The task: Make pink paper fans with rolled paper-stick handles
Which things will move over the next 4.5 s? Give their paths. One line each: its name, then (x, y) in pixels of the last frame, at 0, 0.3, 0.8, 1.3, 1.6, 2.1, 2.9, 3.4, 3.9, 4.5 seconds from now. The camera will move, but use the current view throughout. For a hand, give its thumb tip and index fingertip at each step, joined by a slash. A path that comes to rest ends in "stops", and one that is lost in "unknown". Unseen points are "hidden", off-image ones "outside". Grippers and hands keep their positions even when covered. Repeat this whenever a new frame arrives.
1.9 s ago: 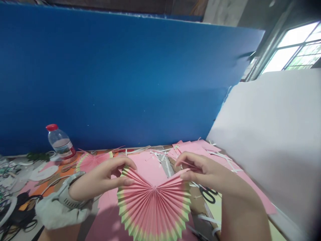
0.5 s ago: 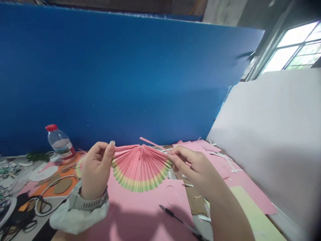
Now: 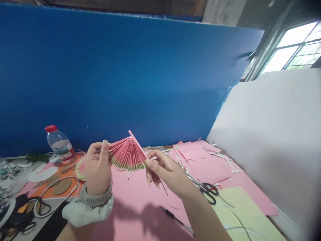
pink pleated paper fan with green edge: (129, 155) (137, 150) (135, 152) (125, 151) (121, 149) (125, 148) (140, 158) (154, 169) (157, 167) (159, 181)
rolled pink paper stick: (146, 157) (150, 153) (145, 154) (138, 156) (135, 154) (141, 149) (156, 133) (160, 132) (165, 131) (168, 129)
left hand: (107, 142)/(110, 147) (124, 146)/(130, 146) (142, 157)/(144, 152) (134, 152)/(137, 151) (127, 148)/(130, 147) (130, 148)/(134, 145) (146, 162)/(153, 162) (161, 177)/(163, 172) (163, 177)/(164, 182) (160, 197)/(169, 203)
right hand: (147, 158)/(147, 162) (151, 153)/(152, 158) (147, 156)/(146, 160) (142, 156)/(137, 158) (143, 158)/(141, 164) (152, 153)/(150, 163) (161, 148)/(157, 150) (156, 154)/(158, 160) (159, 149)/(162, 158) (172, 163)/(157, 165)

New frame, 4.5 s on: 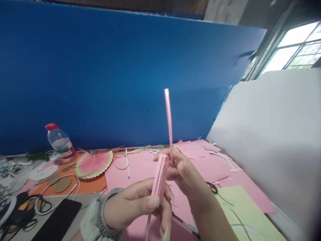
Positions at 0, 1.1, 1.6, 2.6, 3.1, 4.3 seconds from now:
pink pleated paper fan with green edge: (160, 179) (154, 173) (132, 154) (114, 157) (138, 173) (132, 152)
rolled pink paper stick: (170, 127) (157, 135) (143, 139) (125, 150) (150, 178) (156, 170)
left hand: (161, 194)/(170, 201) (166, 183)/(166, 171) (142, 156)/(144, 160) (130, 154)/(129, 157) (154, 177)/(148, 186) (140, 157)/(145, 165)
right hand: (173, 161)/(158, 163) (151, 160)/(155, 163) (153, 156)/(141, 156) (140, 173)/(140, 178) (150, 165)/(147, 168) (150, 156)/(150, 166)

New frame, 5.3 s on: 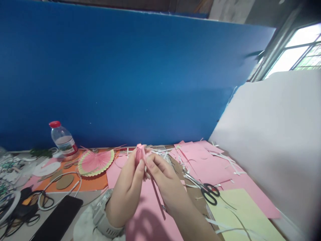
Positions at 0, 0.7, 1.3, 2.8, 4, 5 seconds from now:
rolled pink paper stick: (152, 180) (148, 170) (149, 174) (142, 162) stops
left hand: (142, 159)/(144, 144) (141, 162)/(142, 146) (142, 161)/(147, 148) (136, 152)/(144, 147) (126, 149)/(138, 148) (131, 150)/(139, 149)
right hand: (147, 156)/(148, 171) (148, 158)/(147, 172) (146, 160)/(144, 172) (142, 161)/(140, 171) (144, 158)/(145, 170) (143, 160)/(147, 172)

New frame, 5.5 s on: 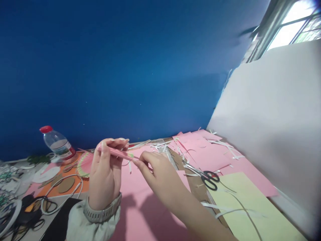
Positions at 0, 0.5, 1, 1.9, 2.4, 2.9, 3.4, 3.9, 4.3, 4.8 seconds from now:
pink pleated paper fan with green edge: (117, 153) (122, 154) (121, 157) (120, 158) (123, 155) (119, 150) (122, 154) (127, 152) (126, 152) (122, 154)
rolled pink paper stick: (132, 159) (135, 161) (130, 177) hidden hidden hidden (138, 178) (143, 174) (140, 173) (134, 177)
left hand: (104, 142)/(114, 140) (112, 143)/(120, 143) (119, 142)/(125, 141) (110, 144)/(124, 149) (118, 144)/(129, 149) (121, 143)/(127, 154) (120, 141)/(132, 147) (134, 149)/(139, 152) (135, 149)/(141, 153) (132, 155)/(138, 163)
right hand: (137, 157)/(147, 171) (137, 159)/(141, 168) (137, 161)/(138, 176) (123, 176)/(130, 170) (133, 164)/(133, 175) (131, 167)/(126, 174) (131, 160)/(127, 173) (133, 158)/(131, 178) (134, 156)/(129, 169) (130, 165)/(122, 167)

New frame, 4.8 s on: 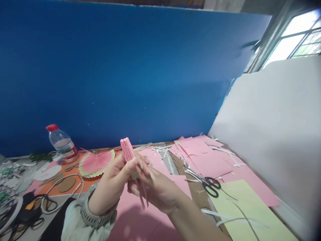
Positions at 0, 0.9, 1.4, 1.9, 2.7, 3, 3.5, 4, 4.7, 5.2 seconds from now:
pink pleated paper fan with green edge: (129, 155) (127, 164) (117, 175) (120, 182) (113, 167) (119, 162) (116, 158) (121, 156) (123, 159) (129, 164)
rolled pink paper stick: (141, 179) (144, 182) hidden hidden (146, 169) (146, 168) (146, 167) (149, 176) (142, 182) (146, 188)
left hand: (139, 156)/(144, 165) (116, 151)/(128, 156) (128, 174)/(136, 173) (123, 204)/(133, 152) (120, 171)/(132, 164) (116, 176)/(133, 157) (128, 172)/(133, 156) (116, 165)/(133, 152) (113, 168)/(127, 157) (123, 175)/(136, 166)
right hand: (138, 166)/(128, 168) (133, 176)/(131, 177) (140, 183)/(137, 180) (142, 187)/(144, 181) (146, 186)/(144, 166) (150, 182)/(145, 172) (145, 199)/(143, 168) (160, 196)/(150, 172) (180, 194)/(172, 199) (150, 188)/(150, 196)

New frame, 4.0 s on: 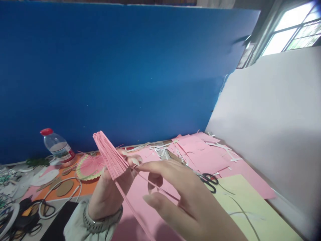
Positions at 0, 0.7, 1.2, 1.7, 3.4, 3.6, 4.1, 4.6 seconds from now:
pink pleated paper fan with green edge: (111, 157) (114, 160) (119, 165) (122, 165) (139, 160) (149, 161) (172, 183) (180, 185)
rolled pink paper stick: (139, 175) (133, 182) (136, 187) (149, 180) (182, 156) (203, 150) (215, 136) (198, 134)
left hand: (105, 166)/(124, 153) (104, 169)/(119, 157) (111, 176)/(126, 166) (125, 172)/(136, 164) (116, 166)/(144, 161) (121, 161)/(138, 164) (121, 172)/(126, 173) (122, 191)/(132, 194)
right hand: (148, 195)/(140, 171) (163, 192)/(159, 197) (140, 188)/(141, 195) (135, 183)/(141, 188) (183, 157)/(178, 173) (206, 145)/(195, 163) (220, 124)/(216, 138) (202, 121)/(198, 134)

